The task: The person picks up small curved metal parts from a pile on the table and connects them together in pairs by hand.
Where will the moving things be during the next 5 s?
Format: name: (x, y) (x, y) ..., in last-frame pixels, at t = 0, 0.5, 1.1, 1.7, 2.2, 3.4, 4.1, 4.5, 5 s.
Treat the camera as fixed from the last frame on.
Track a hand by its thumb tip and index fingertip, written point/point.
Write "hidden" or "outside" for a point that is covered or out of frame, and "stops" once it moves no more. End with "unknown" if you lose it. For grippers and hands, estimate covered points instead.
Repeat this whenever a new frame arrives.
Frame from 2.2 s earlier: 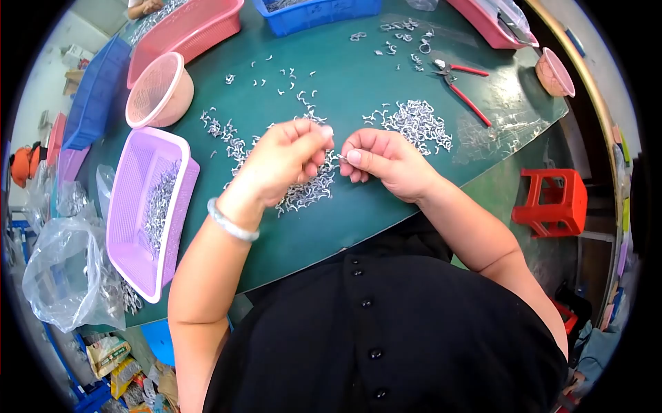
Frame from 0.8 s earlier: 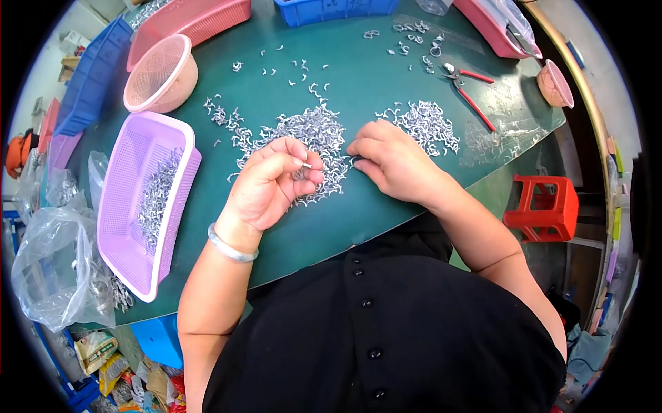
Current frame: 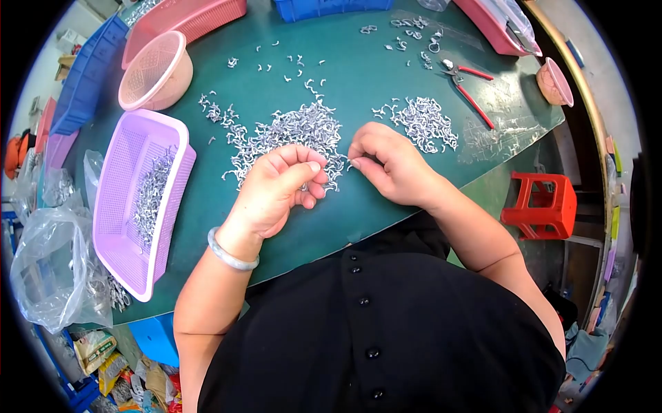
handful of small curved metal parts: (304, 188) (311, 193) (312, 186) (318, 193) (317, 191) (315, 191) (308, 182) (320, 194) (312, 186)
small curved metal part: (350, 166) (334, 169) hidden hidden hidden hidden hidden hidden hidden
small curved metal part: hidden hidden (351, 162) (340, 169) (343, 166) hidden hidden hidden hidden
left hand: (314, 163)/(323, 162) (325, 164)/(330, 171) (318, 165)/(326, 165) (328, 165)/(333, 174) (326, 166)/(333, 169) (322, 167)/(329, 172) (311, 166)/(325, 158) (328, 166)/(335, 175) (315, 156)/(328, 168)
right hand: (359, 162)/(359, 159) (347, 169)/(348, 163) (364, 161)/(364, 159) (351, 168)/(351, 161) (353, 165)/(346, 149) (358, 165)/(350, 160) (360, 167)/(359, 165) (348, 174)/(349, 166) (353, 164)/(351, 161)

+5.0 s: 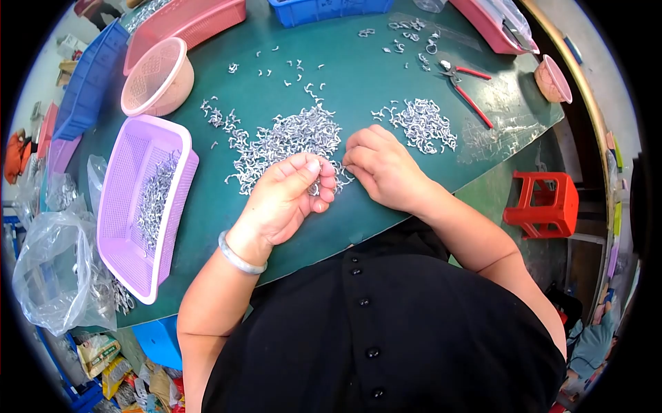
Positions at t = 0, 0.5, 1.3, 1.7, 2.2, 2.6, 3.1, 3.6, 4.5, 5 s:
handful of small curved metal parts: (313, 189) (319, 192) (316, 188) (317, 184) (321, 196) (321, 195) (316, 189) (307, 174) (318, 197) (310, 182)
left hand: (316, 160)/(329, 171) (326, 168)/(334, 173) (323, 167)/(328, 168) (318, 171)/(325, 165) (330, 171)/(335, 179) (329, 170)/(332, 176) (324, 167)/(328, 169) (305, 168)/(304, 163) (324, 169)/(332, 178) (309, 168)/(315, 161)
right hand: (354, 167)/(351, 164) (350, 170)/(348, 165) (357, 179)/(357, 176) (359, 175)/(359, 169) (350, 175)/(344, 160) (354, 175)/(346, 157) (355, 174)/(354, 170) (353, 180)/(349, 177) (353, 167)/(347, 154) (351, 181)/(347, 176)

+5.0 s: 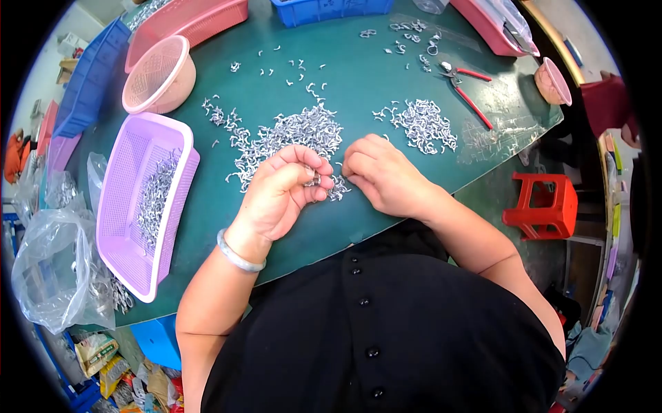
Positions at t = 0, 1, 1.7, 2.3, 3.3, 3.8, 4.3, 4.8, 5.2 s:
handful of small curved metal parts: (312, 181) (311, 187) (317, 196) hidden (319, 193) (308, 176) (308, 194) stops
left hand: (311, 167)/(317, 160) (317, 164)/(323, 167) (328, 170)/(332, 173) (329, 172)/(331, 168) (329, 169)/(331, 171) (303, 170)/(304, 160) (320, 167)/(324, 167) (328, 171)/(330, 179) (322, 164)/(326, 170)
right hand: (352, 180)/(349, 175) (351, 176)/(352, 174) (350, 172)/(351, 158) (357, 167)/(353, 147) (353, 185)/(348, 167) (348, 192)/(345, 184) (349, 185)/(352, 180) stops

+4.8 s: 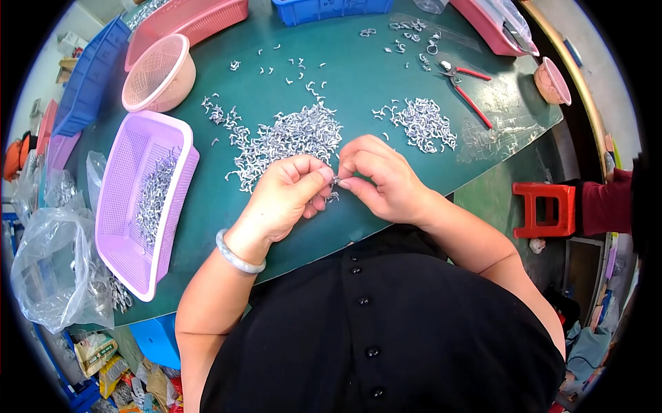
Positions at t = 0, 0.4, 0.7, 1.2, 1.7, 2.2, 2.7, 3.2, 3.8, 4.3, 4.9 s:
handful of small curved metal parts: (309, 192) (309, 193) (316, 185) (310, 192) (314, 187) (322, 194) (314, 185) (301, 179) (312, 192) (313, 190) (313, 185)
left hand: (329, 169)/(330, 177) (323, 162)/(326, 168) (319, 163)/(327, 164) (324, 164)/(327, 169) (321, 166)/(329, 168) (327, 164)/(338, 177) (320, 159)/(325, 164) (303, 162)/(313, 157) (328, 166)/(330, 170) (325, 166)/(328, 167) (318, 161)/(324, 161)
right hand: (348, 182)/(352, 176) (349, 180)/(356, 175) (350, 177)/(356, 173) (346, 180)/(343, 166) (348, 172)/(349, 159) (346, 174)/(347, 160) (353, 181)/(347, 172) (343, 182)/(343, 179) (349, 167)/(348, 158) (341, 184)/(344, 181) (350, 171)/(355, 165)

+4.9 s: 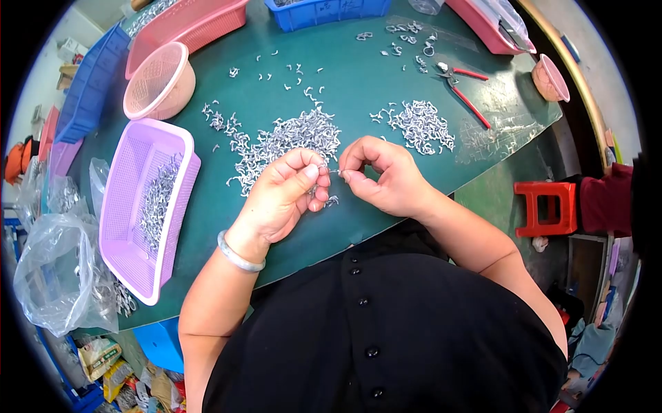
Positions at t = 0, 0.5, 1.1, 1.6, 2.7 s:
left hand: (316, 166)/(321, 166) (316, 171)/(318, 169) (321, 165)/(327, 173) (316, 168)/(325, 170) (325, 170)/(328, 178)
right hand: (347, 175)/(352, 169) (346, 172)/(344, 153) (348, 174)/(345, 159) (359, 171)/(357, 168) (341, 193)/(338, 187)

